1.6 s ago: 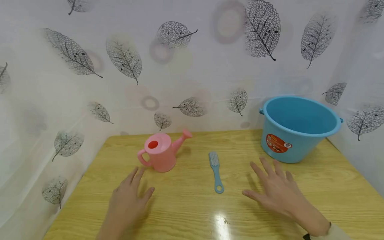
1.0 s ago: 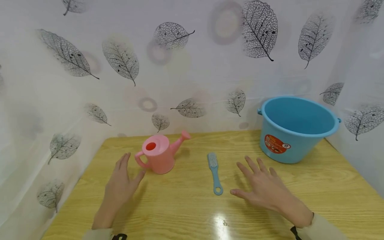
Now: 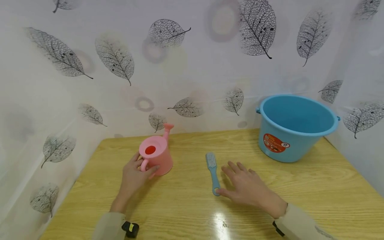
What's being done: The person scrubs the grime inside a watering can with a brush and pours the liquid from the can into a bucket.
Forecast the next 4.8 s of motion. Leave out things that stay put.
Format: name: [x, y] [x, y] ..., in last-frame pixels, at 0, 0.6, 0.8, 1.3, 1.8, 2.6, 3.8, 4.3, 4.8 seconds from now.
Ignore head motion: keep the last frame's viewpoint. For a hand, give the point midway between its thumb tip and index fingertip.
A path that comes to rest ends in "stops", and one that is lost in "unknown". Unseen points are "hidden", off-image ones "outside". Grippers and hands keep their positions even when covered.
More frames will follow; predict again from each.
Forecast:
blue scrub brush: [213, 173] [213, 173] [213, 173] [215, 171] [218, 170] [220, 170] [221, 160] [214, 148] [203, 147]
left hand: [154, 163] [151, 163] [150, 162] [152, 167] [153, 168] [154, 166] [154, 172] [157, 170] [159, 170]
right hand: [220, 179] [215, 184] [216, 188] [219, 188] [226, 183] [226, 179] [229, 167] [228, 155] [218, 151]

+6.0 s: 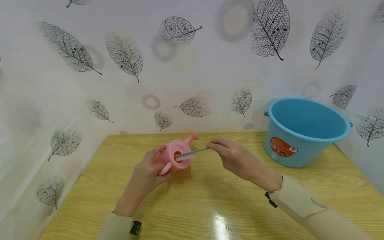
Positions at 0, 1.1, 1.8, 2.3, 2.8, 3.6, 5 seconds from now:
blue scrub brush: [197, 151] [196, 154] [193, 157] [188, 157] [183, 158] [184, 158] [189, 158]
right hand: [212, 149] [204, 156] [198, 159] [192, 159] [186, 160] [184, 161] [193, 160]

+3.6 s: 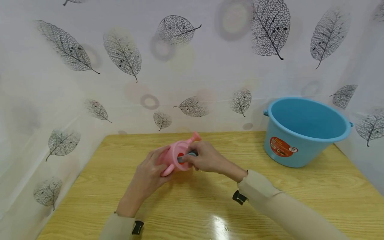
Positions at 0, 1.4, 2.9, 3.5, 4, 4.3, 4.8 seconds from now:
right hand: [184, 161] [192, 160] [191, 161] [187, 159] [190, 158] [192, 158] [195, 156]

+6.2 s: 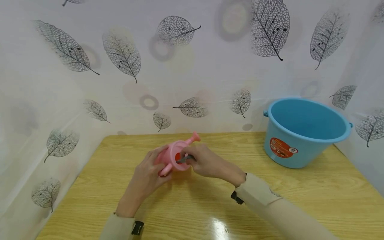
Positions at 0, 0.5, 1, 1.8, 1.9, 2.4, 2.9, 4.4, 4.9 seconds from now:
right hand: [184, 162] [191, 159] [194, 156] [191, 160] stops

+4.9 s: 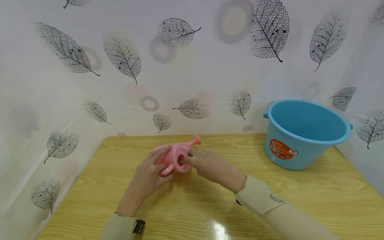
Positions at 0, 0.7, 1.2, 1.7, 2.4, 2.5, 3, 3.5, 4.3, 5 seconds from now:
right hand: [192, 163] [188, 160] [189, 162] [192, 161] [192, 160] [191, 160] [186, 162] [185, 167] [193, 164] [190, 165]

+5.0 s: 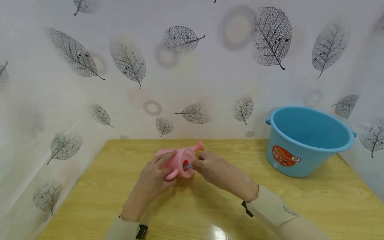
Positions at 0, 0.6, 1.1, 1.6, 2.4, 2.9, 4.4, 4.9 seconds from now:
right hand: [192, 169] [186, 169] [187, 168] [195, 166] [195, 168] [189, 168] [199, 166] [200, 164]

